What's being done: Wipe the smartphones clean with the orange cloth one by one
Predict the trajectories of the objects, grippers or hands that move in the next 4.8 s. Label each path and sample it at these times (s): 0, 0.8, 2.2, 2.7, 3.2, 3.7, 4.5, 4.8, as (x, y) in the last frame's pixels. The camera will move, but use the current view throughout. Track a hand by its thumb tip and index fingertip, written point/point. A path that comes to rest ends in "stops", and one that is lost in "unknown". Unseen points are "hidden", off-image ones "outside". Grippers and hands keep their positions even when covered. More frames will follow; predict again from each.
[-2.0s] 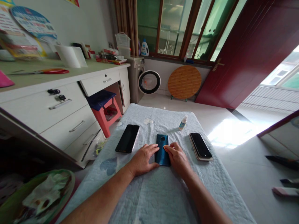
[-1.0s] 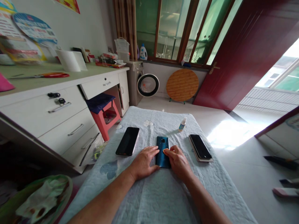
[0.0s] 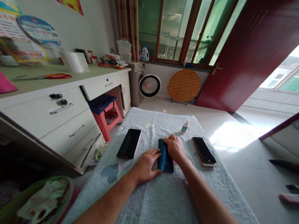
orange cloth: (166, 140) (169, 139) (169, 138) (171, 145) (173, 157) (172, 150) (176, 164) (183, 173)
right hand: (167, 141)/(164, 143) (169, 139)/(167, 141) (169, 138)/(168, 140) (172, 146)/(171, 149) (175, 157)/(174, 164) (173, 148)/(171, 152) (174, 156)/(174, 163) (176, 165)/(178, 171)

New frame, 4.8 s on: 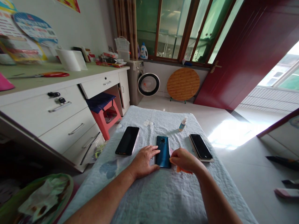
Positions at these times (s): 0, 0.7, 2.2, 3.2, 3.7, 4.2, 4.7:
orange cloth: (180, 169) (177, 177) (160, 171) (163, 169) (165, 169) (171, 164) (165, 151)
left hand: (159, 168)/(161, 152) (159, 169)/(161, 152) (159, 161)/(161, 152) (157, 158)/(161, 152) (157, 160)/(161, 152) (160, 165)/(161, 151) (160, 168)/(161, 152)
right hand: (174, 161)/(175, 166) (169, 171)/(169, 177) (158, 167)/(157, 164) (156, 164)/(153, 162) (164, 166)/(163, 166) (170, 160)/(171, 162) (165, 151)/(166, 152)

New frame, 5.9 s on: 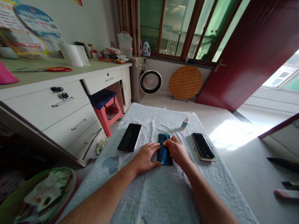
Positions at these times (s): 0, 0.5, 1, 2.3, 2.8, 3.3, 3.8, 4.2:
orange cloth: (165, 144) (163, 142) (167, 138) (160, 132) (165, 132) (167, 134) (161, 143) (160, 133)
right hand: (169, 144)/(165, 147) (165, 145)/(160, 144) (170, 142)/(166, 141) (161, 134)/(158, 135) (166, 132)/(163, 132) (169, 135)/(166, 135) (163, 143)/(158, 144) (161, 133)/(158, 135)

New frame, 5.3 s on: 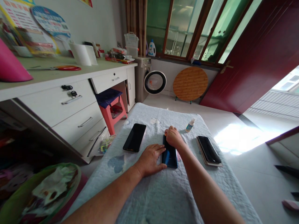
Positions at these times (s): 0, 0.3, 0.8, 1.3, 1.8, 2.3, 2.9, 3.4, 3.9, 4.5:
orange cloth: (166, 133) (172, 134) (165, 133) (171, 134) (176, 138) (177, 149) (182, 169) (185, 175) (181, 175) (174, 168)
left hand: (168, 168)/(167, 150) (167, 168)/(168, 150) (168, 168)/(167, 150) (168, 168)/(167, 150) (167, 168)/(168, 150) (166, 167)/(167, 150) (166, 167)/(167, 150) (166, 167)/(167, 151) (166, 167)/(167, 150) (164, 160)/(168, 150)
right hand: (167, 134)/(165, 135) (173, 135)/(171, 136) (166, 134)/(165, 136) (172, 135)/(170, 136) (177, 138)/(175, 140) (178, 148)/(176, 150) (179, 161)/(178, 165) (181, 168)/(178, 170) (178, 171)/(176, 173) (174, 168)/(172, 170)

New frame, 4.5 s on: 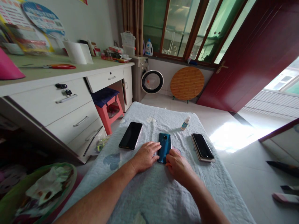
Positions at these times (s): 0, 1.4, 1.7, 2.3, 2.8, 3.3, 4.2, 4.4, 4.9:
orange cloth: (169, 164) (158, 132) (158, 132) (158, 142) (157, 151) (159, 147) (163, 139) (161, 140) (169, 135)
left hand: (159, 157)/(163, 147) (164, 164)/(166, 159) (165, 164)/(165, 158) (164, 163)/(165, 159) (162, 160)/(158, 145) (161, 160)/(160, 142) (164, 164)/(163, 149) (165, 164)/(163, 152) (163, 163)/(164, 152)
right hand: (169, 164)/(167, 166) (161, 132)/(158, 134) (159, 132)/(158, 136) (157, 145)/(157, 148) (158, 155)/(157, 155) (159, 161)/(157, 166) (166, 144)/(160, 143) (163, 145)/(158, 145) (170, 140)/(166, 136)

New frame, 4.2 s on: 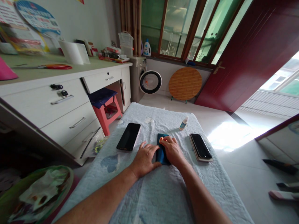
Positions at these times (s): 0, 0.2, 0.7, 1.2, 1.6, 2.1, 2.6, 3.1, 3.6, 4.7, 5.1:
orange cloth: (162, 140) (159, 141) (167, 136) (165, 151) (160, 156) (166, 138) (169, 150) (165, 157) (170, 145) (177, 144) (183, 148)
right hand: (164, 145)/(159, 143) (161, 145)/(157, 146) (169, 141)/(165, 137) (168, 153)/(164, 157) (162, 158)/(157, 162) (167, 142)/(163, 141) (171, 151)/(168, 152) (169, 158)/(163, 162) (171, 145)/(169, 148) (178, 144)/(179, 145) (169, 149)/(169, 148)

